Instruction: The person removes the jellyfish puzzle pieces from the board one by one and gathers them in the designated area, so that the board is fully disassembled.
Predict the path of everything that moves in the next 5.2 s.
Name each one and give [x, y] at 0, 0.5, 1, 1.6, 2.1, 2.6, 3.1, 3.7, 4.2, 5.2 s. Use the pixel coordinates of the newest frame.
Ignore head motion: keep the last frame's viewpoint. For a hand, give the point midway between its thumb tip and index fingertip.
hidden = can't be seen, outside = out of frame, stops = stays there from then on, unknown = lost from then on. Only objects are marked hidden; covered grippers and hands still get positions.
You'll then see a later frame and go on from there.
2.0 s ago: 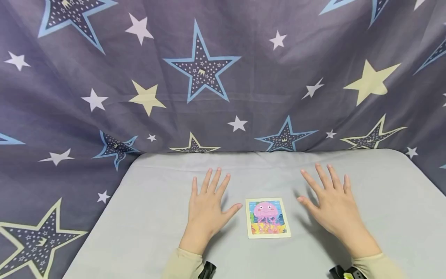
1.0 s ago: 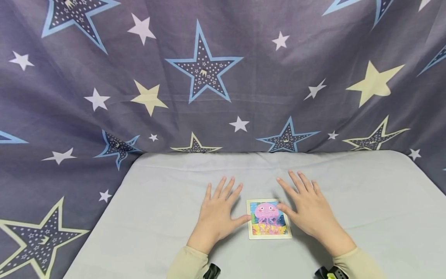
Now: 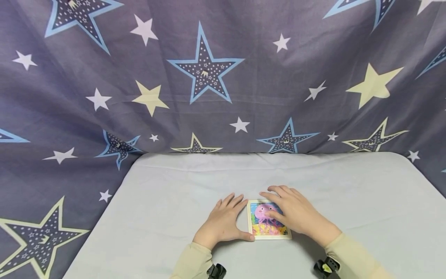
blue and pink corner puzzle piece: [256, 208] [256, 208] [256, 208] [256, 208] [256, 207] [257, 206] [257, 206] [259, 203] [259, 204] [265, 199]

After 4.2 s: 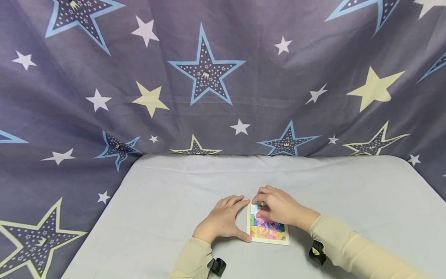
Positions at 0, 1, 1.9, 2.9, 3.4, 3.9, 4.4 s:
blue and pink corner puzzle piece: [259, 207] [265, 202] [295, 186] [298, 181] stops
right hand: [250, 208] [259, 199] [289, 184] [290, 178] [288, 178] [278, 188] [266, 202]

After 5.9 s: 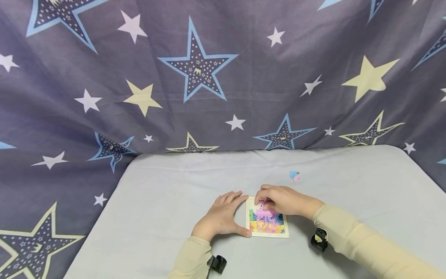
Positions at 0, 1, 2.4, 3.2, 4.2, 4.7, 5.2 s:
pink jellyfish eyes puzzle piece: [265, 205] [264, 204] [265, 204] [265, 203] [280, 193] [297, 187] [309, 180]
right hand: [256, 206] [255, 206] [257, 203] [257, 201] [273, 192] [288, 185] [301, 177]

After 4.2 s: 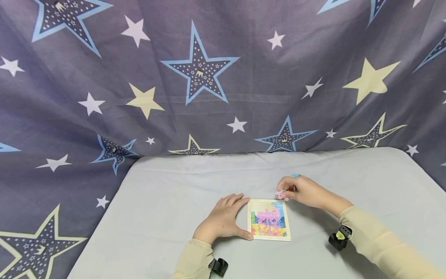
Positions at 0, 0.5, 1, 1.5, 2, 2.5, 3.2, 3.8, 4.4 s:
pink jellyfish eyes puzzle piece: [282, 195] [299, 189] [311, 182] [312, 180] [312, 179] [310, 179] [312, 179] stops
right hand: [275, 194] [290, 187] [302, 179] [303, 177] [302, 177] [302, 176] [287, 187] [279, 200] [272, 206]

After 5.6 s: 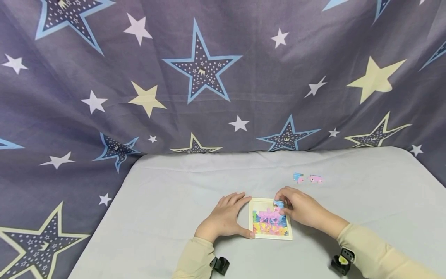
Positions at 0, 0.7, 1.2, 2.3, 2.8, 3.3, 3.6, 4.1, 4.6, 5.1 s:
blue and pink corner puzzle piece: [279, 205] [280, 206] [279, 206] [293, 200] [306, 196] [323, 191] [329, 187] [333, 181] stops
right hand: [273, 206] [273, 206] [272, 205] [284, 199] [297, 195] [314, 188] [322, 185] [325, 179] stops

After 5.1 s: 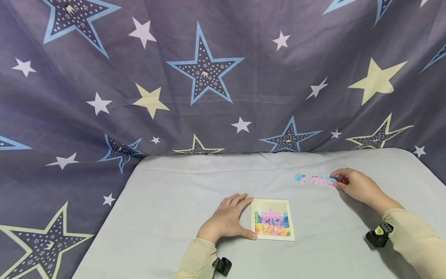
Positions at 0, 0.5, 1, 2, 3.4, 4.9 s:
green, blue and pink edge puzzle piece: [260, 218] [260, 218] [260, 218] [260, 218] [261, 216] [269, 207]
right hand: [326, 180] [315, 178] [295, 188] [262, 206] [254, 217] [262, 207]

